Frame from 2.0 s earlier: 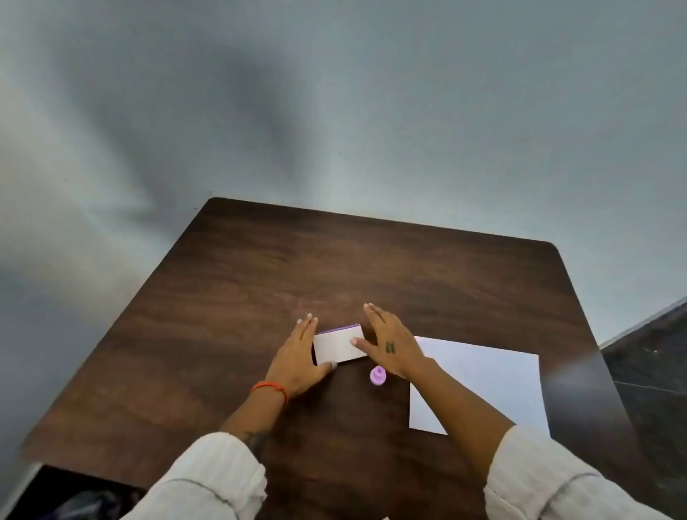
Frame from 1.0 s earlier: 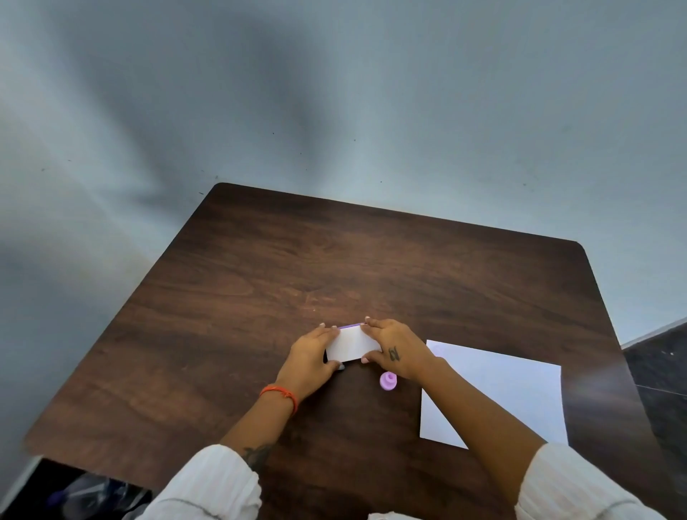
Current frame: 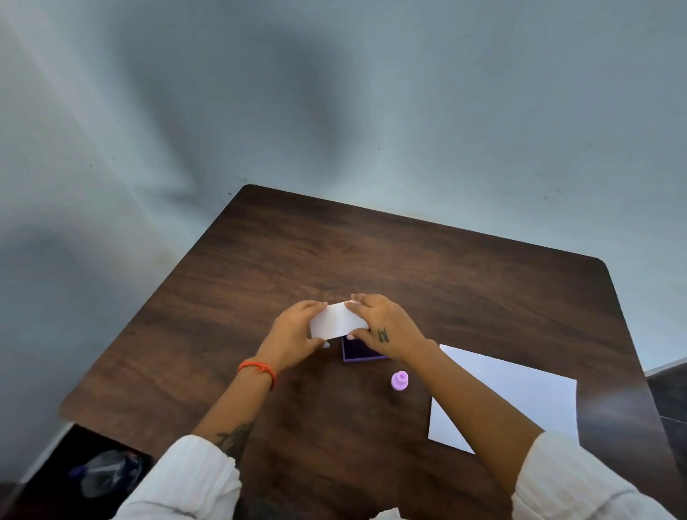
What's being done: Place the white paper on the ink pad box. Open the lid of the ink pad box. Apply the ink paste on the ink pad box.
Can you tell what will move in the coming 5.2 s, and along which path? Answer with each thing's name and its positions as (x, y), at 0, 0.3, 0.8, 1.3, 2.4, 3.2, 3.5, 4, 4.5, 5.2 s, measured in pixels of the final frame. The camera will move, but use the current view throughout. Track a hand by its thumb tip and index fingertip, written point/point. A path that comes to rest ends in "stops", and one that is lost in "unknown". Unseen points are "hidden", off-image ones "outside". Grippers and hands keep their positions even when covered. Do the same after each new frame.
white ink pad lid: (337, 321) (309, 342) (305, 354) (298, 355) stops
small pink stamp: (400, 378) (400, 378) (400, 378) (400, 378) (409, 366) (417, 369) (422, 365) (430, 363) (424, 356) (376, 341)
round pink stamp cap: (399, 385) (399, 385) (399, 385) (399, 385) (399, 371) (405, 372) (402, 370) (399, 387) stops
left hand: (327, 340)/(323, 297) (300, 365)/(295, 321) (300, 374)/(294, 330) (389, 369)/(386, 327) (406, 374)/(402, 359) (413, 373)/(408, 361) (406, 375)/(406, 360) (400, 393)/(402, 374) (374, 369)/(368, 341) (363, 363)/(347, 325)
right hand: (351, 329)/(348, 297) (322, 351)/(318, 319) (318, 361)/(312, 331) (388, 342)/(397, 319) (403, 361)/(408, 358) (405, 364)/(410, 363) (420, 365)/(415, 358) (433, 371)/(429, 356) (429, 363)/(423, 351) (381, 341)/(378, 337)

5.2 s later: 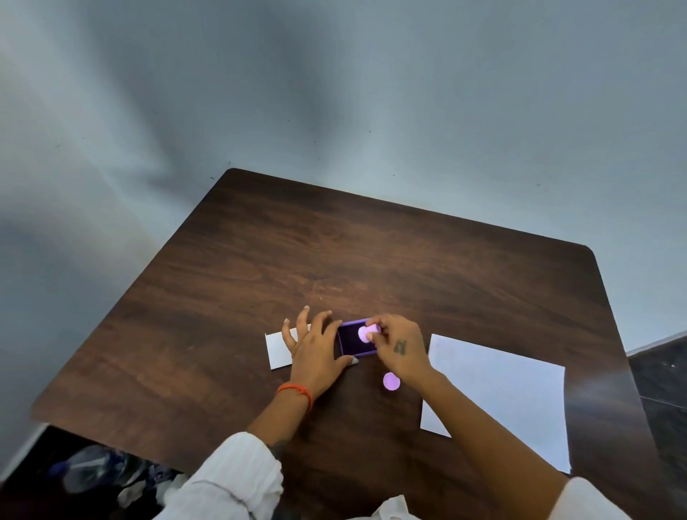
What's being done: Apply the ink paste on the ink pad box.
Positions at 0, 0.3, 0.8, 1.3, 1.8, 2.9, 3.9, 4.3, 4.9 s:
small pink stamp: (368, 332) (351, 342) (347, 342) (347, 342) (354, 332) (356, 327) (355, 341) (353, 342) (359, 339)
right hand: (373, 332)/(370, 328) (355, 353)/(346, 329) (348, 350)/(343, 325) (350, 349)/(342, 326) (360, 338)/(351, 321) (358, 329)/(358, 326) (364, 350)/(355, 336) (359, 342)/(351, 326) (360, 345)/(355, 325)

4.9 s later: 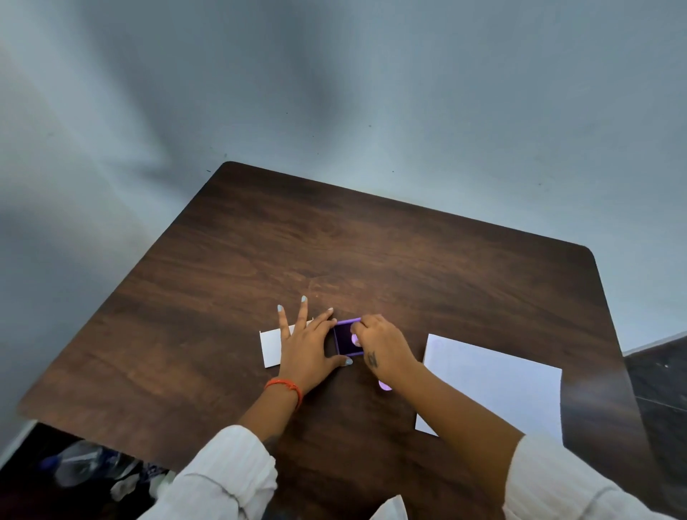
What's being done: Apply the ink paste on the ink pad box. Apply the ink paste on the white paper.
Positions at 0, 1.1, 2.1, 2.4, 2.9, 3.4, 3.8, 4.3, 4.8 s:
small pink stamp: (355, 339) (367, 336) (367, 321) (454, 344) (487, 374) (473, 348) (460, 347) (450, 347) (446, 351)
left hand: (353, 351)/(337, 313) (354, 353)/(338, 312) (353, 354)/(338, 314) (368, 351)/(350, 305) (435, 382)/(435, 331) (438, 386)/(429, 332) stops
right hand: (356, 345)/(352, 324) (367, 331)/(364, 322) (366, 324)/(363, 316) (458, 346)/(448, 337) (487, 376)/(480, 369) (470, 341)/(469, 344) (458, 344)/(461, 339) (448, 352)/(453, 340) (446, 349)/(451, 336)

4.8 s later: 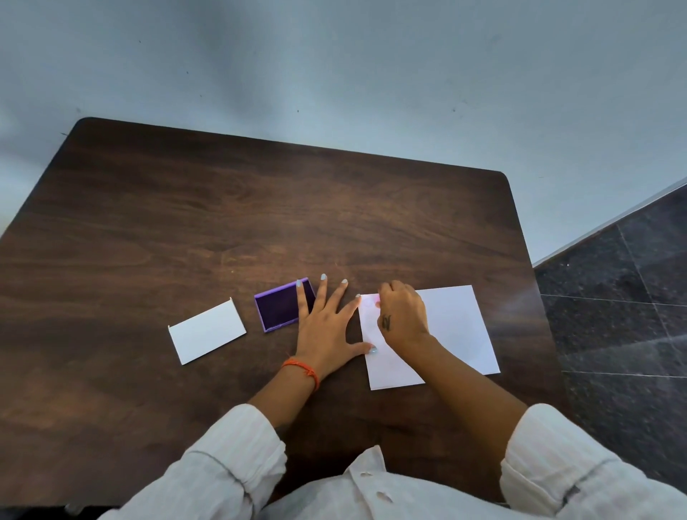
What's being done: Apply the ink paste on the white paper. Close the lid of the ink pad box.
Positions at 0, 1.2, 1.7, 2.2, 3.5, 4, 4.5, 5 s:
small pink stamp: (378, 302) (394, 286) (416, 316) (396, 343) (357, 350) (355, 351) (354, 350) (350, 345)
round pink stamp cap: hidden hidden hidden (321, 345) (342, 350) (342, 352) (341, 351) (338, 347)
left hand: (374, 340)/(360, 288) (376, 340)/(361, 286) (361, 336)/(347, 287) (328, 355)/(316, 328) (346, 357)/(343, 335) (343, 358)/(340, 337) stops
right hand: (377, 301)/(381, 287) (388, 282)/(392, 285) (418, 315)/(409, 309) (397, 342)/(390, 336) (345, 346)/(350, 339) (351, 346)/(354, 338) (346, 348)/(350, 342) (345, 340)/(353, 328)

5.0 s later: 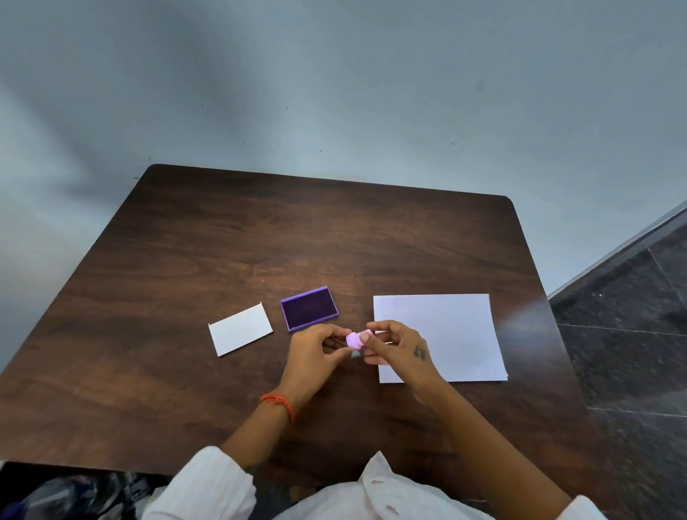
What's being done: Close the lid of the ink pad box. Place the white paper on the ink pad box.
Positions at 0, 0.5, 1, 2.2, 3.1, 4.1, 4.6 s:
white ink pad lid: (240, 329) (240, 329) (240, 329) (238, 332) (313, 309) stops
small pink stamp: (363, 338) (350, 333) (345, 334) stops
left hand: (354, 346)/(352, 329) (352, 343)/(347, 330) (346, 345)/(341, 323) (239, 347)/(218, 317) (306, 321)/(288, 287) stops
right hand: (358, 332)/(366, 325) (344, 321)/(347, 333) (334, 329)/(341, 326) (262, 334)/(245, 299) (329, 317)/(320, 284) stops

